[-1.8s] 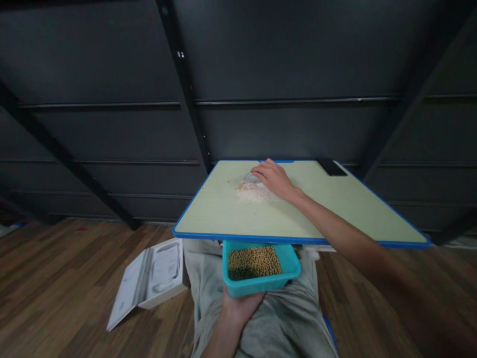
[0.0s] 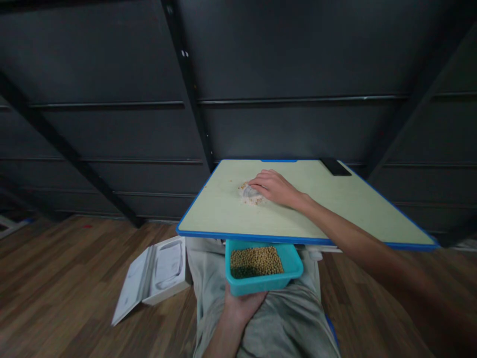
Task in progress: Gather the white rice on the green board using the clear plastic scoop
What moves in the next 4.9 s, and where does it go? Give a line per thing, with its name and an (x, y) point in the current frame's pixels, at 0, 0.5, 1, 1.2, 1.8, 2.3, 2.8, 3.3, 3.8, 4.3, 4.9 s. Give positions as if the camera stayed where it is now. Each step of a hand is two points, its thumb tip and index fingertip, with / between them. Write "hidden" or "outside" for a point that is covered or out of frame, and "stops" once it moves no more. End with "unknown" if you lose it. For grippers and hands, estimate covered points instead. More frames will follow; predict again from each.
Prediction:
clear plastic protractor scoop: (251, 192) (249, 197) (248, 200) (247, 201) (242, 207) (236, 208) (233, 215) (244, 202) (243, 203) (245, 206) (248, 216)
right hand: (253, 187)/(247, 188) (251, 193)/(244, 194) (248, 196)/(243, 198) (247, 197)/(242, 199) (242, 205)/(235, 205) (240, 205)/(232, 205) (234, 209)/(228, 212) (245, 197)/(239, 200) (245, 197)/(239, 199) (245, 201)/(239, 203) (247, 209)/(244, 213)

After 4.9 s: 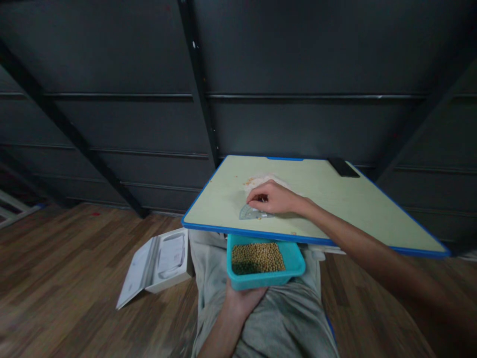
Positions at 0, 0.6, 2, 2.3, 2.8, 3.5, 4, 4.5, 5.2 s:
clear plastic protractor scoop: (253, 212) (269, 216) (261, 193) (260, 195) (261, 199) (263, 214) (260, 222) (265, 191) (280, 171)
right hand: (252, 205)/(249, 209) (262, 210)/(263, 209) (260, 185)/(256, 189) (259, 187)/(255, 192) (256, 192)/(254, 197) (255, 208)/(256, 210) (253, 214)/(254, 216) (261, 185)/(260, 189) (281, 163)/(277, 165)

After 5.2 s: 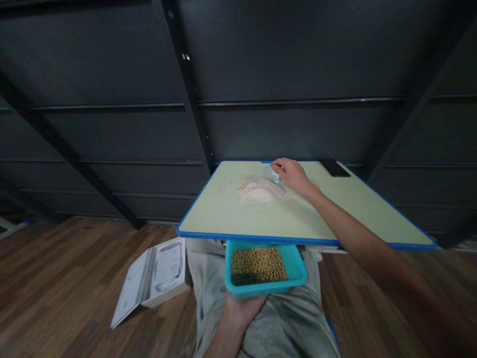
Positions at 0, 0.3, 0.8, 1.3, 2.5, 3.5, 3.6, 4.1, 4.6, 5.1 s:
clear plastic protractor scoop: (274, 175) (281, 165) (267, 169) (262, 174) (262, 182) (263, 186) (265, 187) (275, 192) (267, 201) (265, 204)
right hand: (274, 167)/(270, 169) (285, 163)/(282, 159) (268, 164)/(264, 163) (263, 174)/(258, 173) (265, 177)/(258, 178) (265, 180)/(260, 180) (271, 180)/(266, 181) (277, 186)/(272, 187) (270, 195)/(264, 196) (268, 199)/(262, 199)

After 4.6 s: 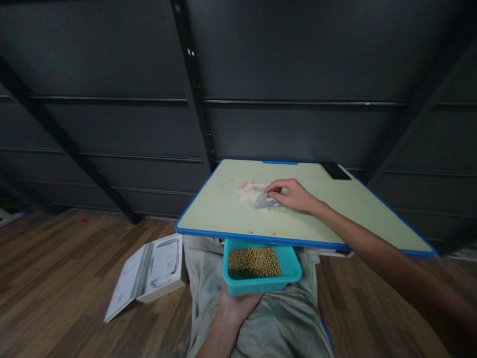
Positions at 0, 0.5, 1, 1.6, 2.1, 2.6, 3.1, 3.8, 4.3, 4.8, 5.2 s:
clear plastic protractor scoop: (268, 201) (265, 204) (263, 204) (263, 210) (261, 214) (258, 225) (273, 197) (281, 206) (295, 224) (286, 222) (277, 190)
teal plastic tub of beans: (261, 266) (261, 267) (262, 265) (262, 266) (263, 265) (263, 266) (261, 267) (261, 268) (274, 270) (275, 272) (268, 268)
left hand: (242, 261)/(247, 245) (242, 260)/(247, 252) (244, 263)/(248, 245) (244, 262)/(248, 246) (245, 260)/(250, 246) (246, 259)/(252, 245) (244, 261)/(247, 246) (244, 262)/(247, 250) (257, 268)/(262, 255) (259, 267)/(265, 252) (249, 263)/(254, 247)
right hand: (271, 195)/(264, 195) (268, 199)/(263, 198) (267, 197)/(261, 197) (265, 203)/(260, 202) (263, 210)/(258, 207) (260, 223)/(253, 217) (275, 191)/(271, 190) (278, 200)/(276, 199) (294, 221)/(291, 216) (289, 219)/(285, 214) (278, 184)/(279, 184)

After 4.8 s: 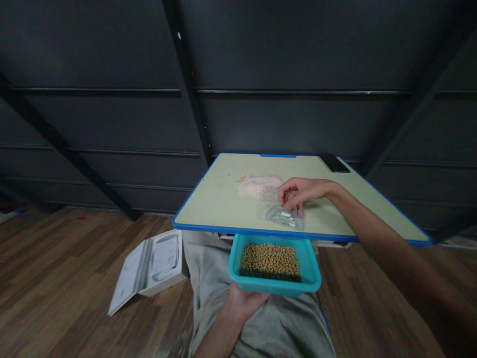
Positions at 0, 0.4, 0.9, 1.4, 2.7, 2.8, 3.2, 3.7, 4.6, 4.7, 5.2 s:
clear plastic protractor scoop: (285, 216) (275, 184) (290, 171) (275, 169) (235, 178) (232, 181) (229, 194) (237, 182) (205, 181) (204, 180) (194, 198)
teal plastic tub of beans: (274, 265) (267, 261) (266, 261) (262, 258) (254, 260) (248, 261) (229, 263) (228, 259) (207, 255) stops
left hand: (258, 261)/(263, 245) (248, 256)/(252, 241) (248, 256)/(252, 240) (244, 254)/(248, 240) (239, 256)/(243, 241) (232, 258)/(236, 245) (208, 264)/(216, 250) (208, 255)/(221, 245) (188, 261)/(202, 246) (188, 260)/(202, 245) (191, 259)/(207, 244)
right hand: (287, 212)/(283, 208) (276, 177)/(277, 178) (293, 163)/(290, 163) (278, 164)/(276, 165) (235, 175)/(235, 175) (233, 178)/(232, 178) (227, 189)/(226, 191) (234, 174)/(232, 176) (208, 175)/(209, 175) (204, 173)/(204, 173) (196, 196)/(197, 194)

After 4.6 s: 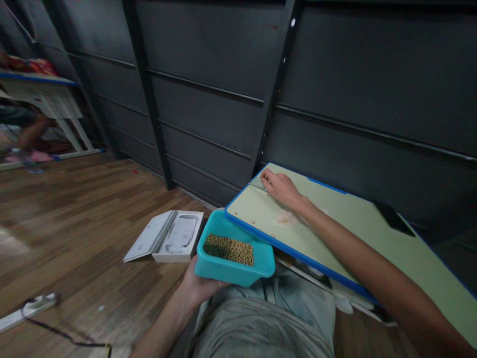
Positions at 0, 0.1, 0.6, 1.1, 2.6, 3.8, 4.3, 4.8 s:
clear plastic protractor scoop: (258, 183) (258, 182) (247, 194) (244, 212) (269, 214) (267, 215) (268, 215) (263, 216)
teal plastic tub of beans: (235, 251) (234, 249) (236, 249) (238, 250) (255, 266) stops
left hand: (219, 248)/(232, 239) (219, 247)/(232, 239) (222, 247)/(236, 240) (227, 248)/(238, 242) (247, 257)/(255, 248) (243, 257)/(251, 248) (242, 255)/(252, 249) (239, 253)/(251, 248)
right hand: (264, 178)/(263, 179) (262, 175)/(260, 175) (251, 193)/(250, 192) (253, 213)/(251, 211) (274, 212)/(267, 208) (274, 213)/(266, 209) (273, 213)/(265, 208) (269, 214)/(261, 210)

